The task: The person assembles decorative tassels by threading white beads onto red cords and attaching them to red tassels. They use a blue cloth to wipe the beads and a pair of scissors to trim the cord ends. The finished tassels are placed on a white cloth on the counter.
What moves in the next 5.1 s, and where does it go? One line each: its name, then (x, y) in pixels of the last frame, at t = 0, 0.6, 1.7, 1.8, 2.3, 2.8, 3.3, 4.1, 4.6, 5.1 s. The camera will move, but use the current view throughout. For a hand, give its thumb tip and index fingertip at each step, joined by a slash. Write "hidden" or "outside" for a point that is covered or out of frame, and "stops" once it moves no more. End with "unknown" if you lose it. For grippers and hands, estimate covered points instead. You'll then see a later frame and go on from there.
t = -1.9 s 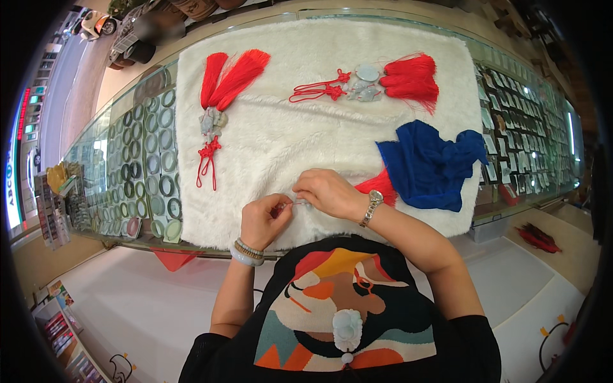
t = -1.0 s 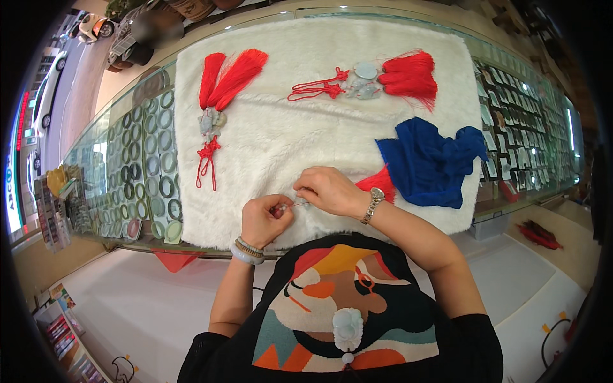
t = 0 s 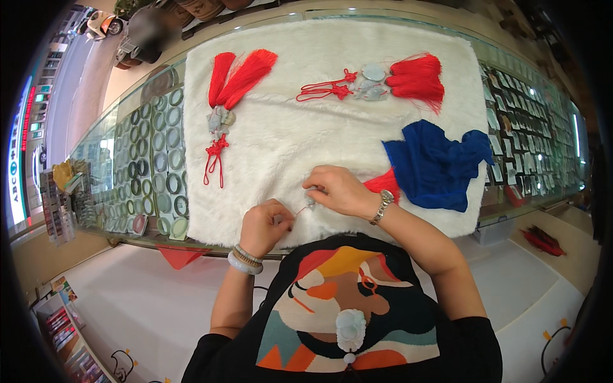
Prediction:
red tassel with pale beads and knotted cord: (375, 186) (376, 186) (343, 199) (340, 200) (347, 194) (357, 144) (351, 157) (355, 154) (351, 156) (351, 159)
small pale jade piece: hidden hidden hidden hidden hidden hidden hidden (323, 209) (290, 200) (309, 198)
left hand: (290, 219)/(288, 218) (298, 214)/(298, 211) (302, 215)/(299, 213) (301, 214)/(298, 212) (308, 215)/(306, 214) (327, 183)/(326, 184) (321, 199)/(323, 195) (320, 214)/(324, 196) (292, 207)/(292, 195) (309, 204)/(313, 193)
right hand: (311, 195)/(310, 190) (312, 197)/(308, 190) (345, 198)/(338, 196) (338, 208)/(333, 196) (361, 190)/(363, 188) (361, 174)/(363, 173) (357, 189)/(346, 179) (326, 193)/(323, 195) (331, 213)/(336, 206) (329, 201)/(336, 205)

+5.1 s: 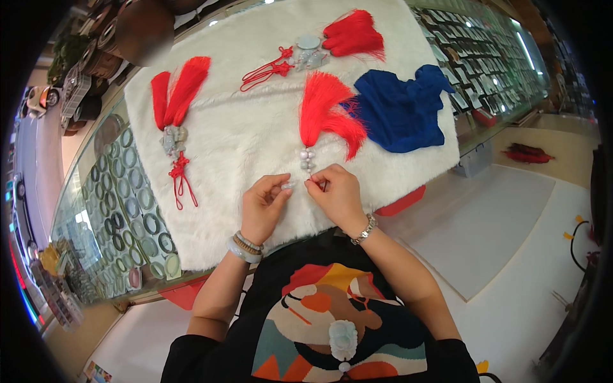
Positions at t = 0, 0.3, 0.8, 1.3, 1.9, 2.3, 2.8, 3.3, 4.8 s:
small pale jade piece: (286, 186) (292, 180) (294, 182) (290, 177) (284, 173) (295, 180) (309, 192) (297, 183) (301, 178)
left hand: (288, 191)/(288, 179) (293, 187)/(292, 178) (291, 189)/(292, 176) (285, 181)/(289, 171) (275, 174)/(285, 167) (287, 185)/(292, 176) (302, 195)/(307, 189) (294, 190)/(295, 181) (297, 184)/(299, 175)
right hand: (307, 181)/(315, 182) (313, 184)/(315, 185) (307, 184)/(307, 188) (308, 203)/(319, 203) (316, 186)/(320, 186) (308, 182)/(313, 186) (316, 183)/(312, 195) (313, 184)/(309, 189) (314, 180)/(313, 184)

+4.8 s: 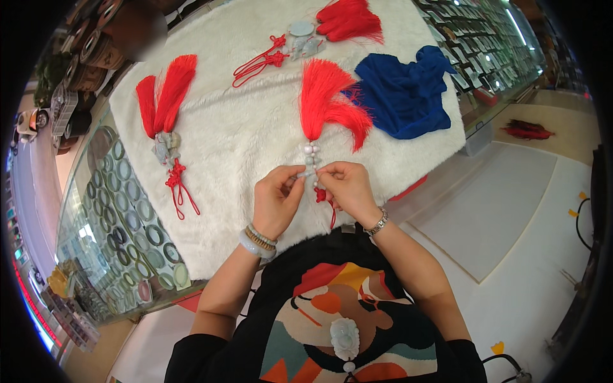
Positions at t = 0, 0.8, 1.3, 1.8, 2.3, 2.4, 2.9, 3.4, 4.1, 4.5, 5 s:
left hand: (302, 180)/(304, 170) (309, 178)/(310, 169) (310, 175)/(309, 168) (306, 175)/(309, 166) (313, 178)/(324, 164) (313, 180)/(324, 165) (317, 180)/(321, 167) (316, 180)/(320, 167) (320, 181)/(328, 173) (322, 184)/(329, 175) (324, 189)/(331, 175)
right hand: (319, 174)/(318, 178) (319, 175)/(318, 180) (320, 178)/(314, 177) (323, 182)/(324, 176) (321, 182)/(321, 174) (323, 181)/(321, 173) (327, 187)/(323, 186) (328, 183)/(324, 186) (335, 188)/(330, 184) stops

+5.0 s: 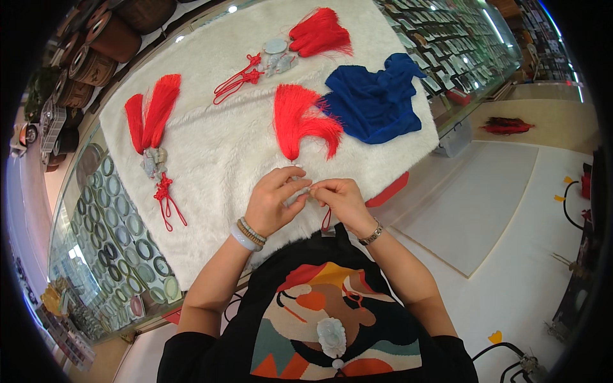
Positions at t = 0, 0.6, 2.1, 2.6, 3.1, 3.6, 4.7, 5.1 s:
red tassel with pale beads and knotted cord: (292, 145) (295, 150) (412, 236) (437, 149) (419, 89) (533, 45) (487, 53) outside
left hand: (302, 196)/(307, 182) (291, 172)/(309, 175) (515, 114)/(501, 133) (487, 43)/(478, 46) (422, 14)/(419, 17) unknown
right hand: (313, 191)/(308, 193) (318, 197)/(318, 194) (538, 152)/(546, 115) (541, 54)/(528, 42) outside unknown

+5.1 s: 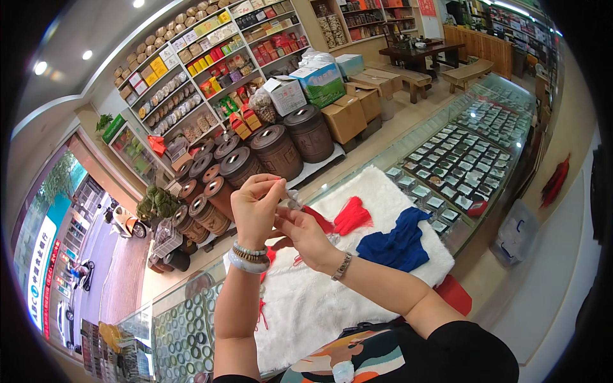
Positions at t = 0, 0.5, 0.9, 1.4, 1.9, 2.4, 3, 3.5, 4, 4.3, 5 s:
red tassel with pale beads and knotted cord: (302, 211) (288, 206) (317, 240) (299, 224) (300, 234) (306, 240) (302, 223) (302, 233) (303, 239) (295, 227) (290, 228)
left hand: (281, 181)/(283, 182) (271, 192)/(280, 193) (285, 207)/(290, 200) (284, 214)/(287, 204) (281, 214)/(283, 203) (281, 212)/(278, 205) (286, 214)/(282, 206) (288, 217)/(283, 215) (284, 216)/(281, 215) (276, 216)/(275, 212) (272, 213)/(270, 206)
right hand: (274, 212)/(264, 212) (285, 224)/(290, 225) (293, 201)/(293, 198) (294, 198)/(288, 204) (293, 196)/(288, 198) (287, 209)/(281, 209) (291, 212)/(289, 211) (290, 208)/(286, 212) (289, 209)/(288, 211) (291, 210)/(280, 200) (290, 208)/(281, 209)

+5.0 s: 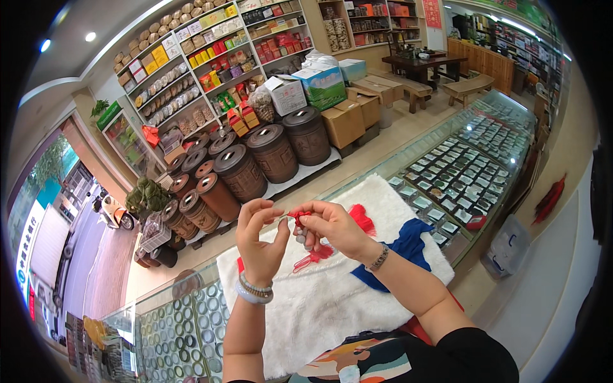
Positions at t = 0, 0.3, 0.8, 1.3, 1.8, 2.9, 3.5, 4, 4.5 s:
red tassel with pale beads and knotted cord: (302, 237) (315, 254) (306, 242) (308, 252) (322, 241) (313, 257) (312, 275) (277, 272) (306, 293)
left hand: (285, 220)/(283, 212) (298, 227)/(294, 223) (295, 228)/(293, 223) (304, 232)/(298, 225) (305, 227)/(297, 226) (267, 216)/(269, 211) (285, 241)/(286, 238) (264, 252)/(264, 247) (332, 321)/(330, 318)
right hand: (303, 215)/(292, 215) (303, 216)/(291, 216) (303, 215)/(293, 217) (309, 216)/(301, 221) (315, 214)/(308, 217) (305, 241)/(298, 246) (314, 264)/(309, 268) (280, 260)/(278, 258) (326, 301)/(322, 302)

